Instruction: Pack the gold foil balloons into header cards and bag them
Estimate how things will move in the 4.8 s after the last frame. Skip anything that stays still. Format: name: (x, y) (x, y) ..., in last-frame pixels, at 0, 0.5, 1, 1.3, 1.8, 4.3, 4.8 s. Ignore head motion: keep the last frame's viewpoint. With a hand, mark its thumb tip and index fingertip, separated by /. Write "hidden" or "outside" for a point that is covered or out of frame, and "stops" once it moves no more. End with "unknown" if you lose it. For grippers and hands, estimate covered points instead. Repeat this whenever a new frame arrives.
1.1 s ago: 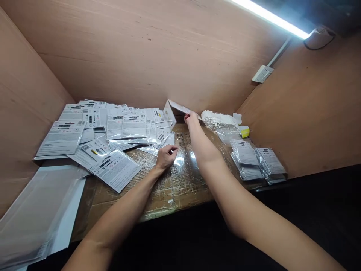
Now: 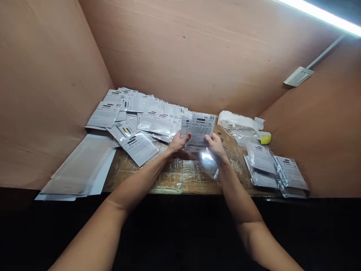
stack of balloon header cards: (197, 131) (115, 106) (135, 105) (133, 109) (185, 128) (127, 120) (179, 126)
left hand: (189, 133)/(189, 133) (115, 110)/(122, 110) (130, 113)/(132, 112) (126, 113)/(129, 111) (179, 134)/(173, 120) (124, 117)/(133, 119) (173, 133)/(177, 130)
right hand: (201, 137)/(200, 136) (166, 122)/(175, 120) (161, 105)/(164, 112) (158, 122)/(166, 118) (192, 136)/(195, 126) (181, 131)/(179, 128) (177, 119)/(177, 118)

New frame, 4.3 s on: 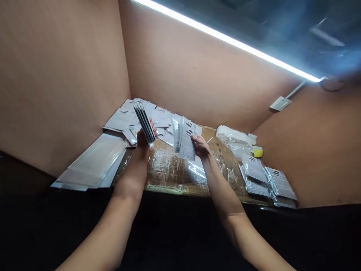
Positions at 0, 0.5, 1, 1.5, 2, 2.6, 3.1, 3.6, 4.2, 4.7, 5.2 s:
stack of balloon header cards: (145, 123) (187, 132) (155, 108) (186, 135) (182, 159) (178, 156) (167, 159) (210, 179) (212, 210) (219, 215) (216, 239)
clear plastic bag: hidden hidden hidden hidden hidden hidden hidden hidden (205, 179) (198, 191) (210, 204)
left hand: (144, 121)/(150, 123) (183, 137)/(185, 135) (149, 119)/(152, 118) (182, 130)/(181, 128) (179, 171)/(170, 153) (179, 166)/(171, 160) (171, 165)/(162, 158) unknown
right hand: (190, 135)/(187, 134) (186, 127)/(185, 126) (195, 136)/(197, 134) (193, 129)/(195, 133) (189, 171)/(188, 147) (183, 173)/(182, 163) (172, 172)/(176, 155) (220, 190)/(218, 178) (223, 210)/(214, 203) (227, 215)/(218, 207) (224, 234)/(210, 230)

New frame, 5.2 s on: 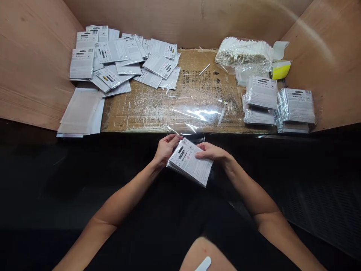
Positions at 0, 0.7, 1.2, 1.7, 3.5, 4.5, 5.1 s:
stack of balloon header cards: (191, 161) (189, 149) (169, 102) (170, 101) (150, 98) (148, 112) (149, 111)
clear plastic bag: (189, 137) (184, 135) (171, 101) (170, 101) (147, 102) (149, 116) (149, 111)
left hand: (181, 134)/(179, 136) (176, 139)/(181, 145) (164, 103)/(158, 90) (165, 110)/(159, 97) (160, 105)/(155, 90) (144, 137)/(149, 128) (141, 115)/(141, 125)
right hand: (196, 157)/(189, 156) (193, 146)/(198, 140) (179, 110)/(185, 94) (183, 106)/(182, 101) (158, 129)/(158, 134) (199, 141)/(197, 138) (164, 112)/(166, 117)

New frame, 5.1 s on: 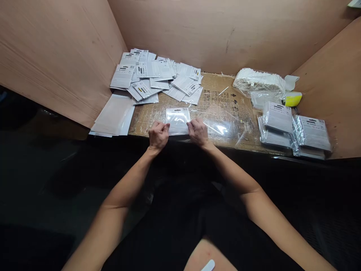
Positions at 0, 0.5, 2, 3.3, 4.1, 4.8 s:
stack of balloon header cards: (178, 121) (170, 123) (319, 119) (312, 121) stops
clear plastic bag: (178, 121) (170, 123) (319, 119) (312, 121) stops
stack of balloon header cards: hidden hidden hidden (186, 65) (166, 72) (159, 67)
left hand: (168, 124)/(166, 132) (172, 126)/(167, 128) (241, 220)/(229, 217) (181, 92)/(180, 96) (163, 73)/(162, 74) (157, 73)/(157, 73)
right hand: (188, 123)/(188, 128) (184, 121)/(187, 119) (329, 116)/(334, 114) (190, 73)/(196, 69) (183, 75)/(185, 69) (195, 87)/(202, 83)

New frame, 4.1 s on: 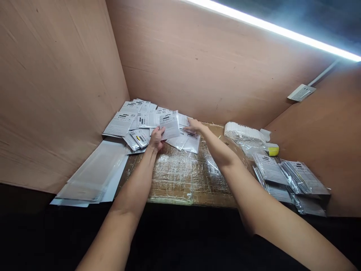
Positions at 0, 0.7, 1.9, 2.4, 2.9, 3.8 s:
stack of balloon header cards: (170, 125) (164, 121) (130, 112) (137, 110) (158, 121) (153, 120)
left hand: (167, 126)/(166, 126) (161, 125)/(161, 125) (132, 121)/(135, 125) (138, 121)/(140, 123) unknown
right hand: (184, 125)/(185, 120) (195, 136)/(200, 132) (161, 138)/(170, 134) (163, 118)/(171, 120) (173, 115)/(174, 121) (188, 127)/(191, 126)

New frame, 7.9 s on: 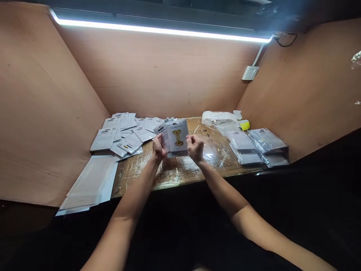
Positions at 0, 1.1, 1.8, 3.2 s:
stack of balloon header cards: (174, 137) (170, 160) (182, 147) (187, 158)
left hand: (162, 131)/(166, 131) (173, 171)/(160, 160) (183, 145)/(179, 147) unknown
right hand: (189, 136)/(188, 142) (175, 172)/(174, 154) (183, 158)/(180, 152) (192, 163)/(190, 150)

